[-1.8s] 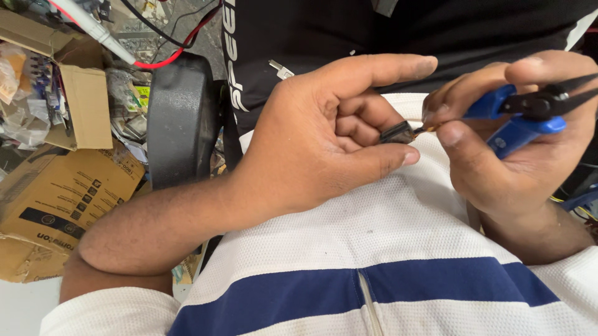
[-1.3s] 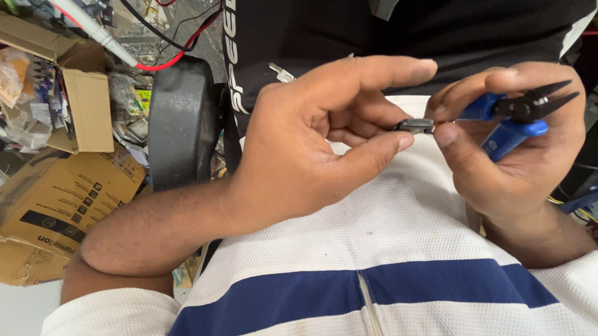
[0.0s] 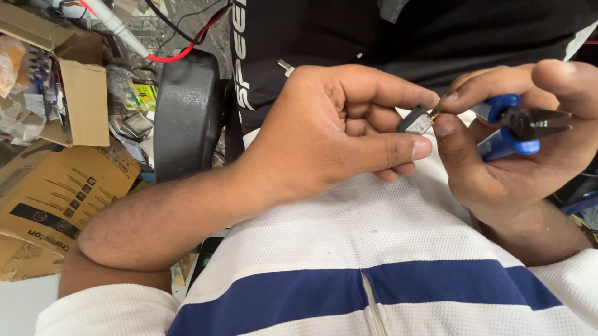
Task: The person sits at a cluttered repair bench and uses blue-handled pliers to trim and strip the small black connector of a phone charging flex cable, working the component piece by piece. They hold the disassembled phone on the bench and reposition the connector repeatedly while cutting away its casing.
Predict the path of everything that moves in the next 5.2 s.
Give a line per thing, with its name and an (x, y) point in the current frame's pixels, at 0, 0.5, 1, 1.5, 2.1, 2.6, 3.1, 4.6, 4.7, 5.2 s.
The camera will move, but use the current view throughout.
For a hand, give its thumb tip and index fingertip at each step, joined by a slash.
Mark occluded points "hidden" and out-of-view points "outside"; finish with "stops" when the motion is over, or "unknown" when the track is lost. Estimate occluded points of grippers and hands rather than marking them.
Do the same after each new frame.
blue-handled cutting pliers: (516, 124) (515, 111) (542, 81) (542, 85) outside outside outside hidden hidden hidden
small black connector with orange flex cable: (417, 121) (413, 112) (418, 120) (416, 128) (400, 79) (411, 33) (426, 15) hidden hidden outside
left hand: (424, 147)/(437, 100) (421, 144)/(428, 91) (415, 147)/(428, 101) (408, 145)/(431, 110) (389, 91)/(413, 61) (393, 57)/(383, 40) (380, 48)/(389, 42) outside outside outside
right hand: (443, 116)/(543, 67) (469, 110)/(529, 62) (467, 109)/(533, 23) (456, 111)/(524, 33) (517, 100)/(578, 56) outside outside outside outside outside

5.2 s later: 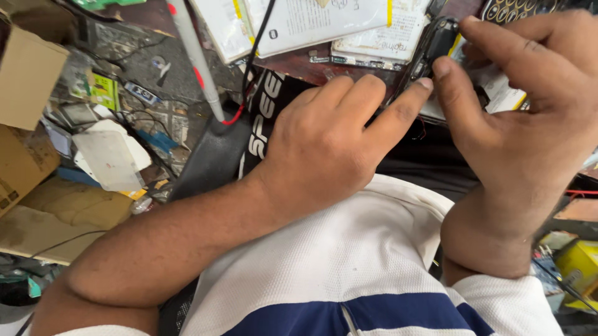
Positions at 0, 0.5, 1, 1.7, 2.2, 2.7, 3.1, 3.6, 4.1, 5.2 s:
small black connector with orange flex cable: (442, 43) (447, 34) (459, 24) (457, 22) (467, 21) (473, 26) (465, 23) (455, 12) (455, 12) (475, 159)
left hand: (389, 115)/(422, 79) (393, 104)/(409, 69) (396, 87)/(399, 60) (389, 81)/(392, 61) (382, 80)/(360, 110) (374, 91)/(361, 111) (346, 168)/(340, 163) (302, 162)/(306, 139) (307, 155)/(310, 137) (367, 170)/(384, 152)
right hand: (456, 94)/(471, 57) (467, 87)/(482, 48) (471, 76)/(488, 38) (475, 70)/(490, 27) (506, 40)/(510, 8) (489, 76)/(505, 38) (471, 69)/(495, 21) (466, 63)/(482, 26) (464, 48)/outside (446, 156)/(472, 188)

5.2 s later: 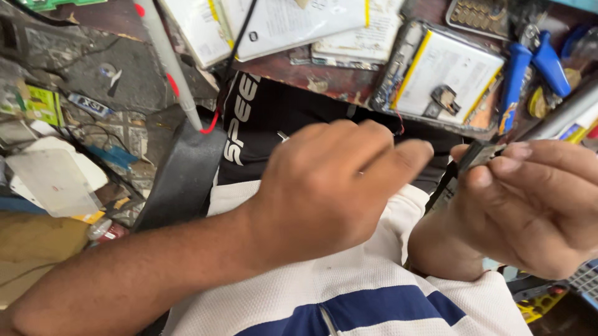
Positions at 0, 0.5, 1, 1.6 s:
small black connector with orange flex cable: (478, 155) (442, 223) (430, 219) (418, 217)
left hand: (391, 174)/(407, 157) (430, 256)/(423, 224) (417, 231)/(419, 218) (407, 219)/(423, 209)
right hand: (451, 153)/(479, 181) (426, 225)/(431, 243) (421, 234)/(474, 242) (409, 218)/(470, 220)

